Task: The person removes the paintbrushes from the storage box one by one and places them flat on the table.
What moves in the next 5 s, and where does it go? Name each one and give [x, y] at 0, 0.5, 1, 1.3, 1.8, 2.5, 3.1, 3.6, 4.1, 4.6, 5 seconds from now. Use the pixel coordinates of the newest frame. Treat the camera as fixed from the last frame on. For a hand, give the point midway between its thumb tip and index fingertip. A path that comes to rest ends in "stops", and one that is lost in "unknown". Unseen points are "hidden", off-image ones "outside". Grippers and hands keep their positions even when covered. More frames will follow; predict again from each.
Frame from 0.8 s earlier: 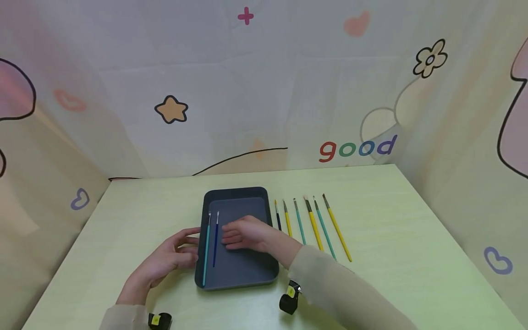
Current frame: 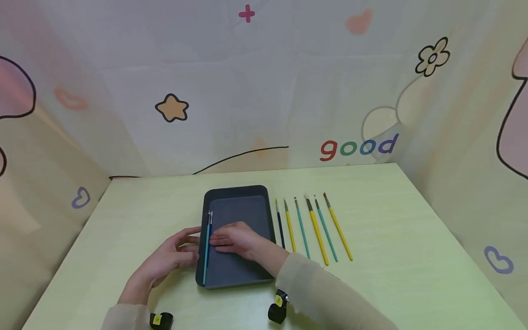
teal paintbrush: [206, 249] [204, 249] [205, 250] [208, 250] [211, 251] [219, 248] [246, 239] [276, 227] [306, 220] [327, 223] [343, 219]
right hand: [220, 229] [210, 237] [210, 238] [213, 238] [215, 240] [222, 234] [247, 226] [274, 215] [303, 210] [321, 209] [336, 210]

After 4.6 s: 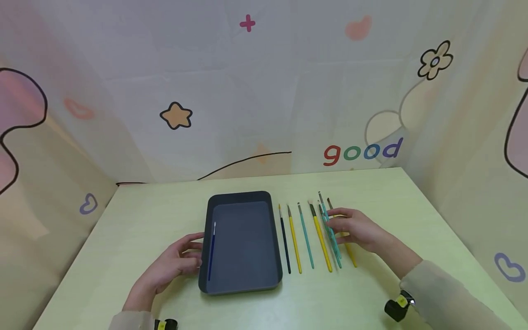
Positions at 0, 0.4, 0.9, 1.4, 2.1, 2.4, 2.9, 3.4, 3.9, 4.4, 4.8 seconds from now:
teal paintbrush: [330, 229] [347, 225] [356, 228] stops
right hand: [325, 214] [340, 215] [350, 219] [349, 223] [348, 221] [342, 214] [321, 206] [290, 215] [268, 222] [247, 230] [233, 235]

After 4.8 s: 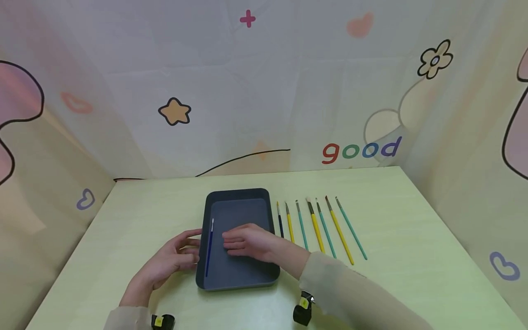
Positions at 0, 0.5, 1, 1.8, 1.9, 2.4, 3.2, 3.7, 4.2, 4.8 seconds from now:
small dark blue paintbrush: [210, 247] [210, 247] [207, 248] [206, 252] [206, 251] [205, 252] [208, 246] [218, 242] [234, 233] [260, 226]
right hand: [230, 231] [224, 225] [220, 226] [214, 239] [213, 240] [212, 240] [214, 234] [224, 227] [239, 218] [263, 214]

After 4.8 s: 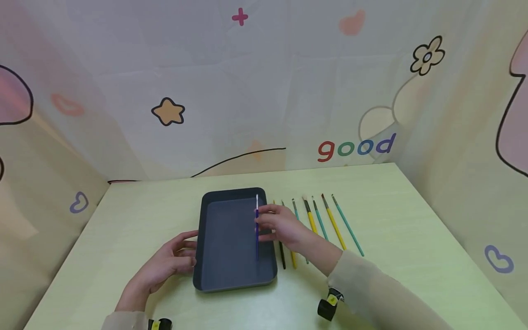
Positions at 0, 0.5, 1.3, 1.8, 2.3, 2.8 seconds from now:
small dark blue paintbrush: [257, 225] [285, 226] [323, 224] [343, 221] [356, 221] [359, 223]
right hand: [259, 213] [285, 210] [317, 207] [336, 204] [347, 206] [350, 210]

